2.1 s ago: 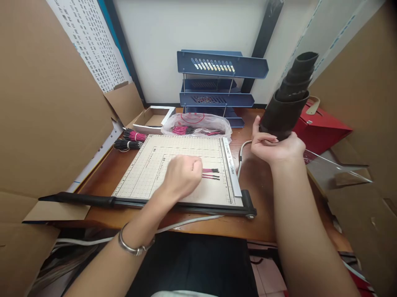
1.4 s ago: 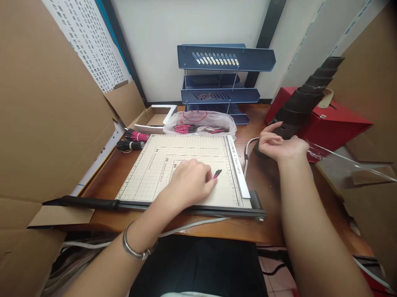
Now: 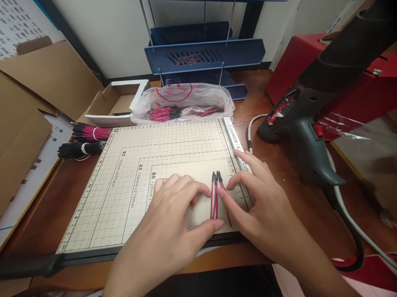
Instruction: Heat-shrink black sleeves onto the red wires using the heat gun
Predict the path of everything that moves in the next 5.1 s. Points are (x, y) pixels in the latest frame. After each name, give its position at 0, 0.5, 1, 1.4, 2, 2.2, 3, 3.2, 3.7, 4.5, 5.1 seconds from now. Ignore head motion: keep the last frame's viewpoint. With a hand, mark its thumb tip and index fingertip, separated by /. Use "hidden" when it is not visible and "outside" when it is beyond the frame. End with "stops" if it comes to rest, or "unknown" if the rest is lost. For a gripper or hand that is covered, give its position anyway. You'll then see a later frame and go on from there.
bunch of red wires with black sleeves: (217, 196) (217, 197) (218, 195) (217, 195) (217, 195) (217, 194) (220, 194) (223, 181) (216, 173) (219, 192) (207, 221)
left hand: (219, 218)/(210, 203) (224, 231)/(209, 205) (223, 214)/(210, 206) (215, 208)/(208, 205) (211, 208)/(209, 204) (209, 208)/(209, 205) (205, 201)/(213, 206) (205, 203)/(208, 211) (213, 191)/(220, 189) (219, 200)/(218, 232) (213, 214)/(212, 244)
right hand: (225, 190)/(230, 194) (225, 191)/(231, 195) (227, 190)/(230, 197) (223, 191)/(230, 195) (226, 189)/(230, 197) (227, 190)/(229, 198) (227, 199)/(233, 203) (240, 188)/(243, 200) (222, 182)/(213, 181) (217, 206)/(221, 228) (198, 230)/(192, 266)

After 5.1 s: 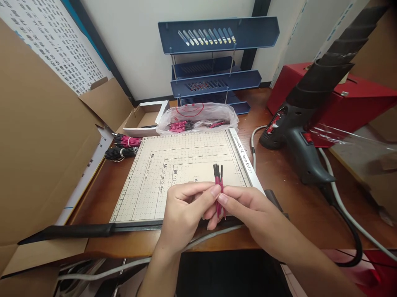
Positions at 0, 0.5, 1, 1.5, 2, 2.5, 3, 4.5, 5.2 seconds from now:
bunch of red wires with black sleeves: (219, 191) (218, 191) (219, 195) (218, 190) (218, 191) (219, 190) (218, 191) (196, 155) hidden
left hand: (223, 185)/(223, 208) (218, 187)/(222, 197) (221, 191)/(224, 208) (220, 185)/(224, 197) (220, 187)/(221, 196) (220, 185)/(227, 192) (223, 187)/(229, 213) (205, 148)/(204, 159) (182, 128)/(179, 126)
right hand: (214, 193)/(210, 221) (215, 195)/(202, 219) (215, 206)/(199, 220) (216, 194)/(212, 219) (216, 194)/(211, 220) (216, 194)/(213, 221) (216, 196)/(213, 225) (213, 202)/(197, 191) (211, 224)/(203, 224)

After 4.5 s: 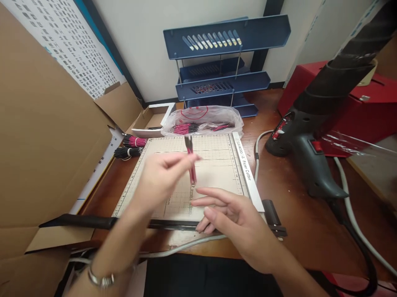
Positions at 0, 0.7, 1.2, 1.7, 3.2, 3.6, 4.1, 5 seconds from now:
left hand: (199, 154)/(200, 165) (185, 130)/(183, 128) (223, 127)/(217, 125) (224, 129)/(221, 125) (222, 142)/(217, 146) (222, 129)/(216, 129) (225, 128)/(219, 126) (214, 144)/(215, 147)
right hand: (202, 209)/(191, 196) (199, 230)/(193, 229) (196, 236)/(191, 232) (194, 235)/(190, 232) (196, 236)/(191, 232) (191, 242)/(186, 230) (194, 237)/(189, 232) (196, 234)/(191, 236)

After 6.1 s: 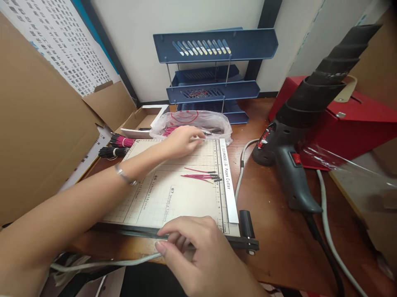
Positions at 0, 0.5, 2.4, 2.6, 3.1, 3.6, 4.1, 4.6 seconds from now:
left hand: (201, 140)/(205, 141) (214, 140)/(212, 137) (188, 140)/(194, 131) (190, 141)/(196, 126) (199, 138)/(200, 127) (204, 139)/(204, 140) (199, 170)/(202, 174) (204, 182)/(204, 182)
right hand: (160, 249)/(157, 244) (158, 256)/(155, 241) (152, 256)/(155, 242) (153, 254)/(155, 242) (153, 257)/(155, 243) (215, 183)/(210, 181) (220, 179)/(214, 182) (222, 180)/(220, 186)

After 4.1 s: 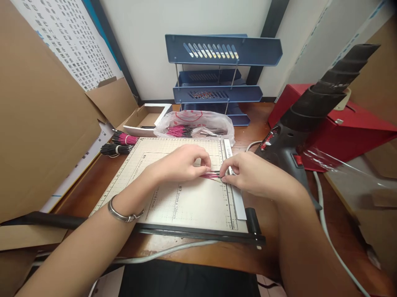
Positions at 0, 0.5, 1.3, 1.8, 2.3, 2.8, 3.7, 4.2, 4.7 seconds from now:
left hand: (207, 169)/(210, 173) (212, 180)/(212, 180) (212, 179)/(211, 182) (214, 179)/(211, 182) (206, 170)/(206, 174) (201, 167)/(203, 170) (213, 174)/(213, 176) (205, 173)/(207, 176) (205, 172)/(206, 175)
right hand: (228, 177)/(221, 181) (229, 179)/(227, 185) (227, 181)/(228, 188) (221, 179)/(221, 184) (225, 172)/(225, 177) (215, 173)/(211, 177) (230, 170)/(228, 176) (228, 174)/(226, 178) (230, 174)/(226, 178)

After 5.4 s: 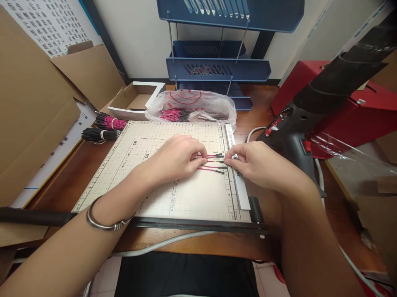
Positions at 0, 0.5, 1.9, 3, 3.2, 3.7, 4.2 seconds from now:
left hand: (205, 159)/(205, 162) (207, 160)/(207, 163) (207, 149)/(209, 152) (207, 153)/(208, 159) stops
right hand: (230, 162)/(227, 167) (227, 162)/(223, 167) (217, 149)/(215, 150) (216, 152)/(215, 156) stops

